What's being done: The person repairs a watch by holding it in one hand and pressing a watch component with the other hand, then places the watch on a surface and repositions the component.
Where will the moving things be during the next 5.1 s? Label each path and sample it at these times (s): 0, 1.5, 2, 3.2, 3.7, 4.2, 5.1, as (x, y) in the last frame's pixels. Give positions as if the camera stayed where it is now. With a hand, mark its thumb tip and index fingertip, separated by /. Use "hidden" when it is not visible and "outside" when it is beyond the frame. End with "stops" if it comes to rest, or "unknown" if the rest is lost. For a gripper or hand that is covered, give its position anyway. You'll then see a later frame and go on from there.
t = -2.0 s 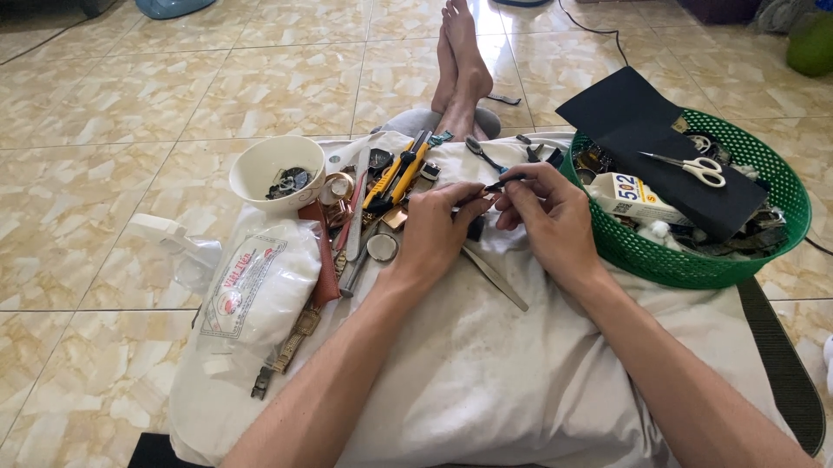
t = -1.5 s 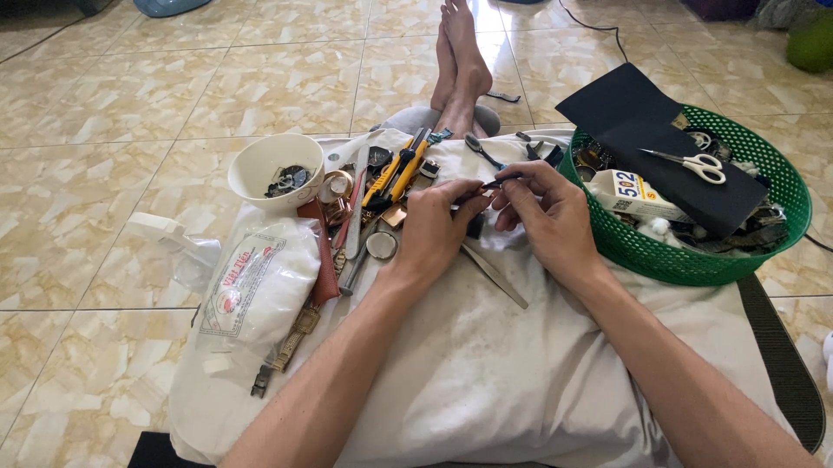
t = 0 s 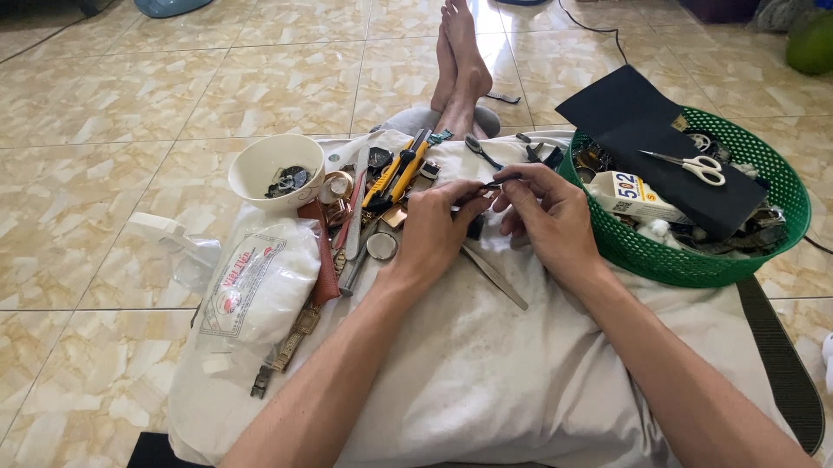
left hand: (490, 201)/(489, 188) (490, 199)/(489, 187) (485, 200)/(485, 190) (485, 201)/(485, 186) (478, 200)/(476, 176) (487, 207)/(479, 180) (482, 210)/(483, 174)
right hand: (509, 182)/(495, 177) (520, 176)/(506, 173) (522, 178)/(507, 176) (516, 183)/(513, 188) stops

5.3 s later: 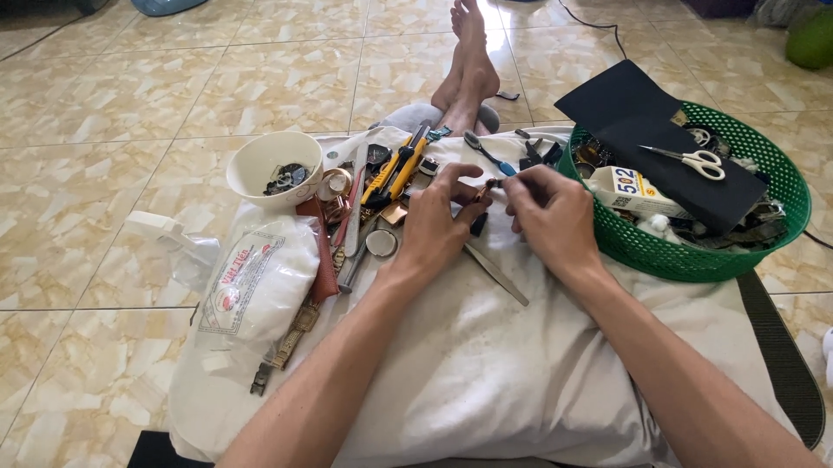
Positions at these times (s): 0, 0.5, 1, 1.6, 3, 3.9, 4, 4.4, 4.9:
left hand: (483, 209)/(481, 172) (481, 210)/(484, 180) (487, 206)/(484, 184) (488, 206)/(485, 187) (487, 202)/(485, 188) (486, 200)/(484, 187) (485, 202)/(484, 187) (484, 201)/(496, 181) (485, 190)/(494, 187)

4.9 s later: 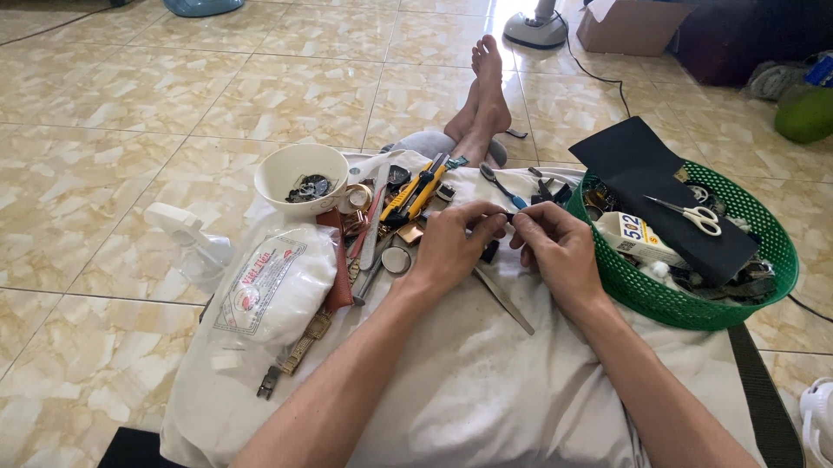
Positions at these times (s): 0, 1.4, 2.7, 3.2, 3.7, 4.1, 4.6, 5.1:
left hand: (500, 218)/(508, 216) (501, 236)/(498, 214) (503, 236)/(501, 218) (502, 220)/(498, 217) (496, 226)/(499, 215) (504, 226)/(494, 225) (494, 230)/(487, 221) (502, 241)/(496, 231)
right hand: (519, 218)/(511, 220) (522, 217)/(516, 222) (525, 213)/(518, 220) (519, 219)/(514, 225) (522, 213)/(517, 220) (522, 214)/(516, 222) (521, 218)/(516, 232) (517, 228)/(513, 245)

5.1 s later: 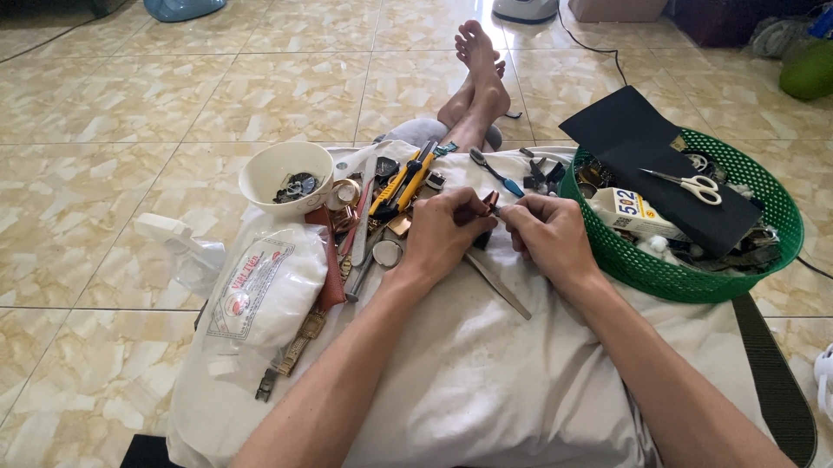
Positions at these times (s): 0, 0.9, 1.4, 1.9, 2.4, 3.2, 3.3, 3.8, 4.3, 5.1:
small black watch strap piece: (497, 211) (502, 194) (499, 200) (502, 199) (496, 210) (494, 197) (498, 196) (494, 200) (499, 194) (504, 194)
left hand: (494, 226)/(487, 216) (497, 227)/(488, 218) (496, 227)/(487, 219) (497, 229)/(489, 217) (493, 224)/(488, 213) (488, 218)/(490, 211) (487, 217)/(489, 211) (491, 216)/(487, 209) (487, 209)/(488, 207) (490, 206)/(487, 210)

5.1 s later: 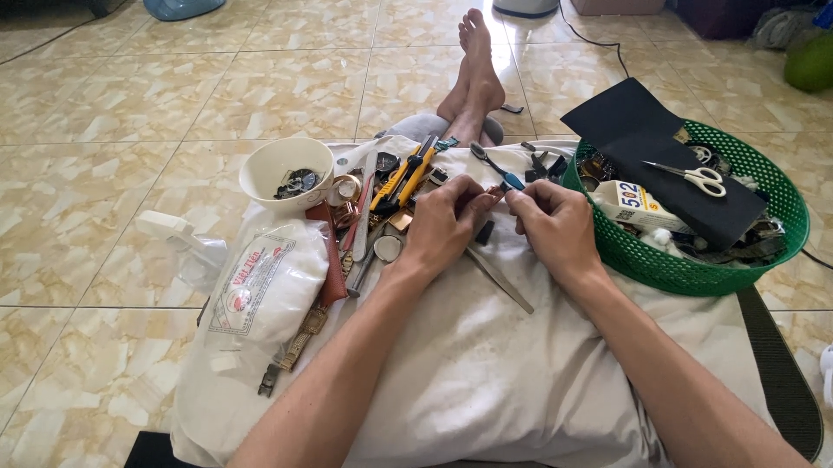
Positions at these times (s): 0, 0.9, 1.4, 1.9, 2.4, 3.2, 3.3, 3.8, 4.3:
small black watch strap piece: (505, 189) (499, 191) (498, 193) hidden hidden (491, 198) (492, 197) (487, 203) (511, 182)
right hand: (517, 196)/(513, 212) (509, 199)/(508, 215) (507, 201)/(509, 214) (499, 210)/(502, 219) (491, 217)/(496, 223) (497, 211)/(502, 220) (497, 210)/(502, 218) (497, 215)/(501, 224) (512, 197)/(511, 185)

